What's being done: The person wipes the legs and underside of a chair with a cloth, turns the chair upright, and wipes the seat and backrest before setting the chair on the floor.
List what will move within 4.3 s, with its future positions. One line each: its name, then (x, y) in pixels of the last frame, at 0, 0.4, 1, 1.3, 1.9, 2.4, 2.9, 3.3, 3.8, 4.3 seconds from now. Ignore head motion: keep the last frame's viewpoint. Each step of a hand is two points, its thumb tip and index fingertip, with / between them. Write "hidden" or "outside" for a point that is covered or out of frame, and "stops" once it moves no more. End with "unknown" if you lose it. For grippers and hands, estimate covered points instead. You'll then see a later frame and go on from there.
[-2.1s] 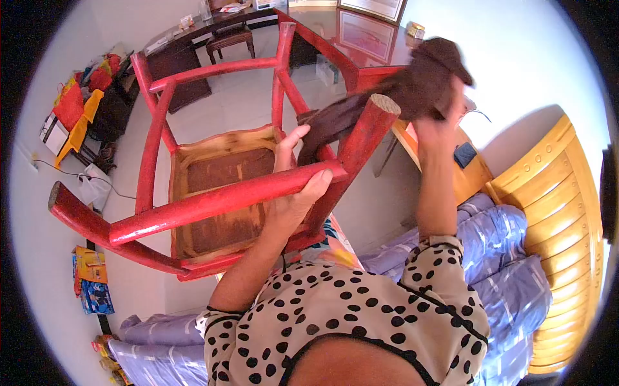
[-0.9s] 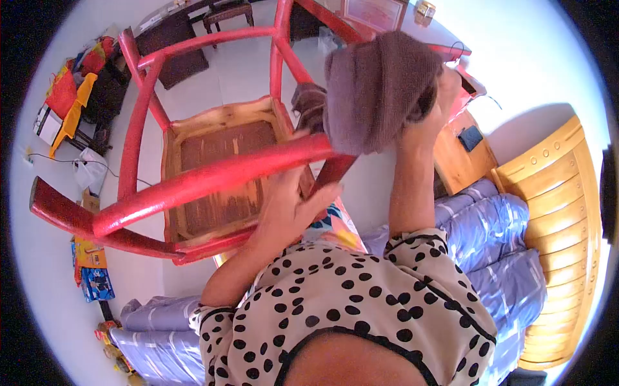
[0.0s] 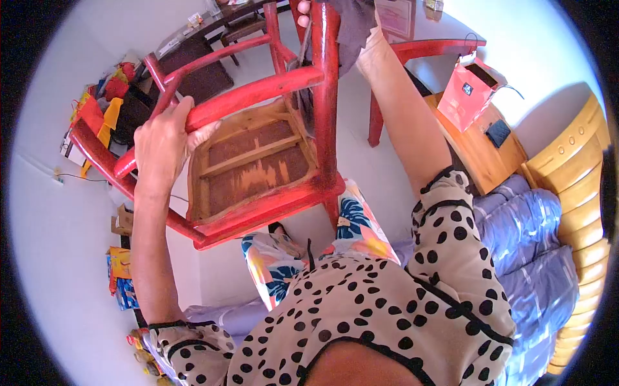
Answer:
red wooden chair: (247, 145) (254, 128) (258, 131) (253, 133) (262, 136) (257, 136) (249, 139) (242, 143) stops
dark brown cloth: (350, 29) (311, 54) (338, 125) (381, 151) (358, 98) (412, 123) (366, 59) (336, 117) (307, 107) (316, 97)
left hand: (215, 124)/(188, 109) (229, 98)/(197, 86) (236, 88)/(211, 70) (235, 82)/(207, 70) (266, 93)/(233, 74) (261, 81)/(236, 67) (253, 88)/(226, 70) (243, 101)/(216, 80) (242, 95)/(210, 80) (236, 87)/(204, 76)
right hand: outside (323, 32)/(333, 3) (334, 114)/(343, 83) (392, 134)/(377, 127) (378, 70)/(358, 66) (451, 120)/(430, 82) (341, 72)/(311, 45) (333, 99)/(303, 76) (308, 91)/(294, 63) (307, 129)/(297, 114)

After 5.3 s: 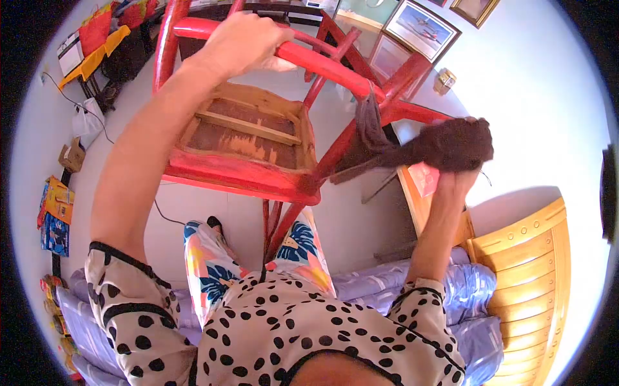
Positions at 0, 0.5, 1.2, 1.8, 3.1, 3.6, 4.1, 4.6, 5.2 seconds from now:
red wooden chair: (253, 121) (234, 118) (199, 131) (212, 129) (255, 138) (268, 131) (270, 140) (267, 139) (260, 136)
dark brown cloth: (435, 147) (311, 136) (336, 78) (384, 57) (264, 119) (302, 243) (390, 217) (390, 191) (411, 143)
left hand: (289, 67)/(275, 41) (255, 61)/(239, 40) (210, 83)/(191, 65) (239, 79)/(235, 43) (184, 24)/(175, 21) (195, 5)/(191, 7) (186, 8)/(185, 15) (198, 7)/(197, 9) (200, 4)/(200, 8)
right hand: (476, 134)/(473, 125) (320, 125)/(349, 103) (345, 59)/(347, 46) (408, 39)/(402, 25) (210, 121)/(197, 94) (320, 252)/(316, 232) (385, 212)/(382, 195) (414, 181)/(412, 166) (457, 75)/(453, 62)

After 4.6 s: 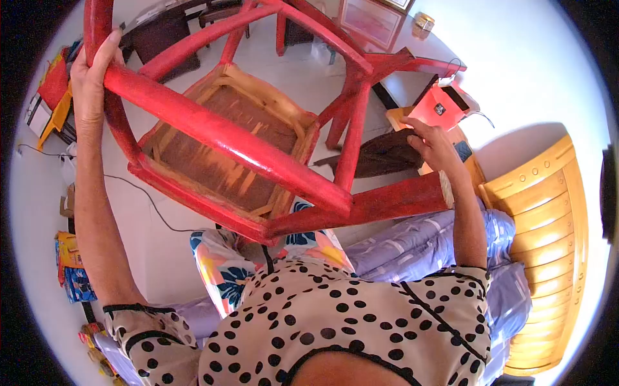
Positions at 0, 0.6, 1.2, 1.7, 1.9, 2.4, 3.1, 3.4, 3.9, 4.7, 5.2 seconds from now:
red wooden chair: (234, 135) (223, 137) (228, 131) (218, 136) (213, 136) (221, 154) (218, 154) (222, 147) (228, 151) (232, 135) (235, 124)
dark brown cloth: (385, 154) (395, 99) (333, 128) (326, 79) (324, 92) (330, 156) (317, 191) (305, 179) (321, 191) (336, 76) (347, 48)
left hand: (115, 36)/(118, 37) (114, 33)/(119, 35) (113, 39)/(115, 38) (101, 56)/(101, 61) (97, 60)/(97, 66) (87, 80)/(90, 89) (87, 77)/(92, 87) (77, 93)/(81, 99) (68, 118)/(70, 113) (75, 95)/(77, 99) (82, 85)/(84, 86)
right hand: (410, 139)/(404, 122) (432, 12)/outside (356, 102)/(344, 110) (338, 59)/(336, 55) (338, 74)/(337, 69) (350, 175)/(345, 166) (333, 209)/(314, 188) (316, 188)/(296, 170) (331, 182)/(318, 183) (350, 56)/(345, 56) (350, 28)/(366, 24)

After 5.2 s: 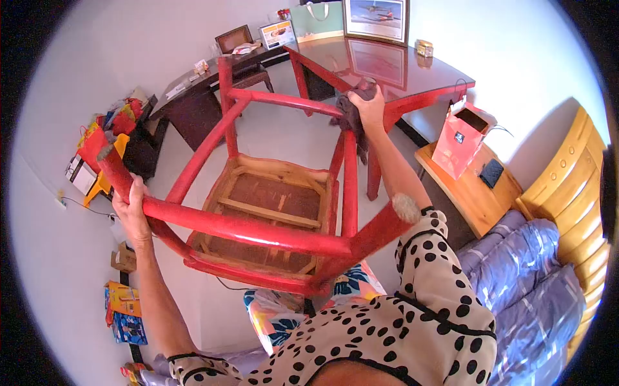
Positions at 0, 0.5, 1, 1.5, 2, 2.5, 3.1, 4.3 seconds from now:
red wooden chair: (269, 203) (261, 205) (255, 200) (246, 208) (247, 222) (259, 223) (254, 222) (236, 223)
dark brown cloth: (353, 111) (359, 115) (361, 116) (359, 129) (355, 146) (374, 144) (389, 150) (290, 84)
left hand: (136, 178)/(137, 178) (132, 181)/(134, 180) (131, 171)/(133, 172) (124, 186)/(125, 188) (122, 203)/(110, 200) (175, 201)/(161, 173) (179, 213)/(171, 183) (177, 213)/(166, 183)
right hand: (349, 92)/(364, 82) (352, 93)/(377, 75) (349, 88)/(354, 74) (338, 92)/(343, 86) (336, 98)/(338, 91) (365, 100)/(364, 96) (408, 111)/(397, 107) (265, 50)/(273, 32)

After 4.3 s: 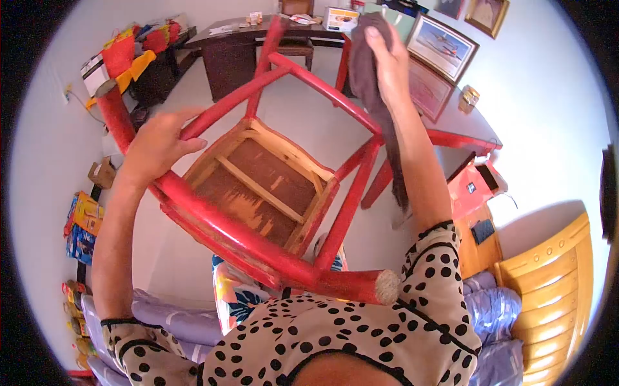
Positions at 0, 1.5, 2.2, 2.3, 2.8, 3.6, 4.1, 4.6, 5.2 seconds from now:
red wooden chair: (259, 181) (247, 190) (246, 188) (245, 188) (247, 186) (238, 190) stops
dark brown cloth: (371, 72) (333, 116) (305, 89) (296, 90) (313, 81) (299, 55) (297, 42) (301, 51) (305, 60)
left hand: (199, 145)/(200, 107) (201, 141)/(201, 118) stops
right hand: (369, 30)/(377, 19) (331, 92)/(337, 83) (286, 61)/(295, 55) (290, 60)/(297, 56) (314, 53)/(312, 57) (294, 28)/(292, 12) (307, 22)/(307, 11) (313, 26)/(305, 11) (313, 39)/(314, 26)

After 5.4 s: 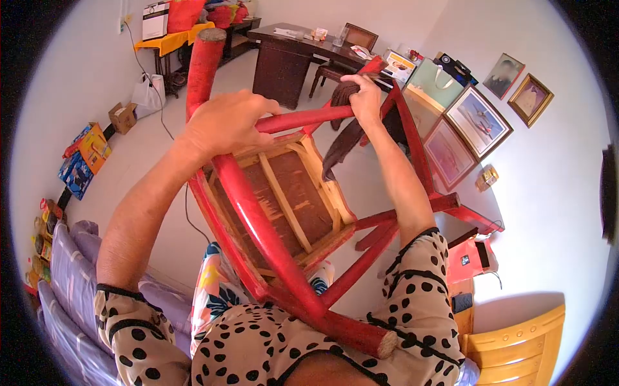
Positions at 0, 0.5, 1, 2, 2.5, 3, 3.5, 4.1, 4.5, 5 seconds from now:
red wooden chair: (288, 195) (288, 201) (293, 208) (290, 212) (282, 203) (279, 202) (281, 205) (278, 202) (284, 206) (277, 208)
dark brown cloth: (344, 111) (337, 118) (279, 156) (264, 161) (355, 141) (356, 135) (372, 136) (375, 138) (372, 137) (382, 152)
left hand: (272, 141)/(275, 114) (285, 119)/(277, 87) (296, 123)/(287, 86) (297, 117)/(286, 87) (291, 115)/(276, 92) (288, 118)/(273, 92) (283, 118)/(270, 93) (279, 117)/(270, 93) (279, 119)/(269, 97) (285, 124)/(278, 101)
right hand: (358, 94)/(344, 80) (342, 103)/(333, 88) (281, 130)/(283, 113) (263, 151)/(260, 126) (380, 136)/(374, 110) (381, 111)/(382, 99) (419, 107)/(406, 101) (397, 131)/(391, 111) (373, 139)/(384, 107) (389, 142)/(393, 122)

